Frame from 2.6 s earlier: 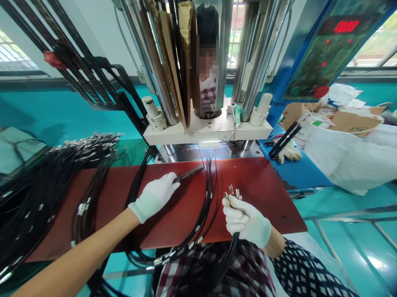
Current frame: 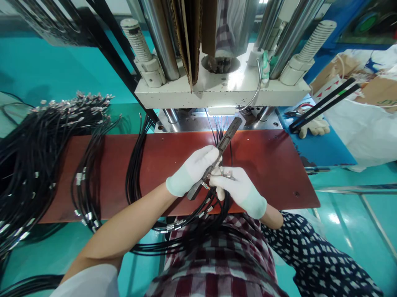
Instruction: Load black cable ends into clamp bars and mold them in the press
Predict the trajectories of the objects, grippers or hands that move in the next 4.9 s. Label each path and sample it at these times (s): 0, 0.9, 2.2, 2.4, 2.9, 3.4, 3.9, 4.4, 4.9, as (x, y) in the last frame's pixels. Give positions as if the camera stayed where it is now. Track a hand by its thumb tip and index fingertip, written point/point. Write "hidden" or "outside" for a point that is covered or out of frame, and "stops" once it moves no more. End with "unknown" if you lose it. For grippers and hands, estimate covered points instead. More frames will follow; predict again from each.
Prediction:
dark metal clamp bar: (215, 158) (215, 155) (209, 150) (210, 149) (218, 162) (216, 165) (217, 164) (217, 166) (223, 162)
bundle of black cables with metal plugs: (164, 248) (166, 247) (171, 255) (172, 263) (179, 246) (176, 241) stops
left hand: (219, 149)/(216, 165) (221, 149)/(216, 164) (214, 137)/(210, 158) (217, 137)/(207, 162) (226, 157)/(221, 170) (225, 158)/(218, 169) (223, 156)/(221, 169) (225, 157)/(222, 172) (227, 161)/(216, 169)
right hand: (210, 177)/(217, 191) (218, 172)/(219, 183) (229, 187)/(224, 185) (253, 178)/(243, 179) (221, 170)/(222, 179) (215, 175)/(223, 186) (220, 173)/(222, 183) (217, 174)/(222, 182) (220, 175)/(221, 175)

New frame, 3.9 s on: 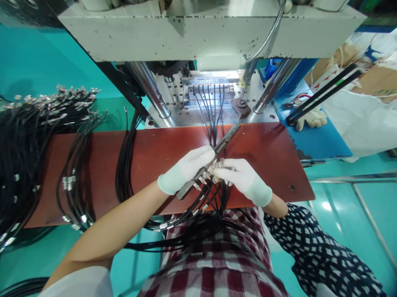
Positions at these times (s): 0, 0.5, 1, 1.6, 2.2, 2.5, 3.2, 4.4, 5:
dark metal clamp bar: (210, 161) (209, 163) (215, 158) (205, 157) (210, 163) (214, 160) (213, 163) (208, 164) (194, 155)
bundle of black cables with metal plugs: (167, 244) (168, 242) (169, 242) (168, 239) (167, 242) (168, 241) (168, 243) (167, 247) (176, 274)
left hand: (215, 152)/(214, 166) (217, 153)/(215, 168) (219, 157)/(209, 166) (211, 148)/(209, 161) (217, 156)/(214, 169) (219, 162)/(207, 167) (220, 162)/(209, 170) (219, 162)/(209, 169) (197, 145)/(189, 163)
right hand: (213, 170)/(215, 180) (210, 171)/(215, 179) (213, 171)/(215, 172) (229, 173)/(218, 174) (213, 167)/(217, 173) (216, 169)/(218, 173) (217, 168)/(219, 176) (223, 164)/(228, 175) (268, 194)/(253, 190)

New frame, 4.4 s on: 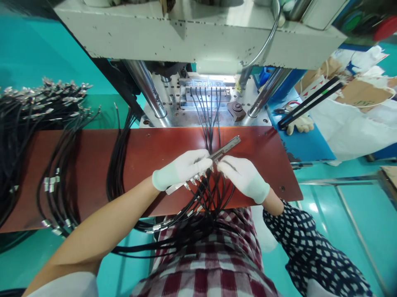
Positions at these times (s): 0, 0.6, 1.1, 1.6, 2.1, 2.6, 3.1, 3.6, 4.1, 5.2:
dark metal clamp bar: (205, 164) (185, 152) (197, 157) (199, 163) (201, 164) (203, 164) (204, 164) (205, 164) (206, 163) (208, 161)
bundle of black cables with metal plugs: (161, 247) (174, 276) (175, 249) (173, 239) (175, 242) (176, 241) (175, 239) (175, 239) (171, 239) (168, 240)
left hand: (215, 163)/(205, 169) (195, 145)/(187, 163) (212, 153)/(206, 162) (208, 155)/(201, 166) (208, 157)/(200, 167) (208, 157)/(198, 166) (207, 156)/(198, 166) (207, 156)/(197, 166) (207, 155)/(199, 165) (205, 153)/(196, 164)
right hand: (219, 164)/(224, 176) (261, 194)/(247, 190) (256, 144)/(249, 155) (216, 155)/(222, 166) (220, 159)/(217, 160) (221, 158)/(220, 158) (212, 164)/(213, 164) (206, 170)/(208, 174) (200, 176)/(203, 176) (191, 185)/(196, 186)

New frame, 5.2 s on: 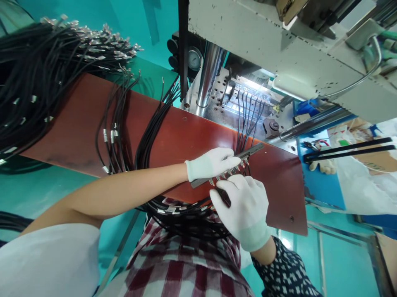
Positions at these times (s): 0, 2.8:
dark metal clamp bar: (227, 165) (247, 161)
bundle of black cables with metal plugs: (186, 229) (255, 207)
bundle of black cables with white labels: (177, 210) (198, 182)
dark metal clamp bar: (253, 91) (239, 129)
left hand: (241, 159)/(227, 166) (209, 138)/(203, 158)
right hand: (217, 184)/(220, 186) (243, 134)/(245, 135)

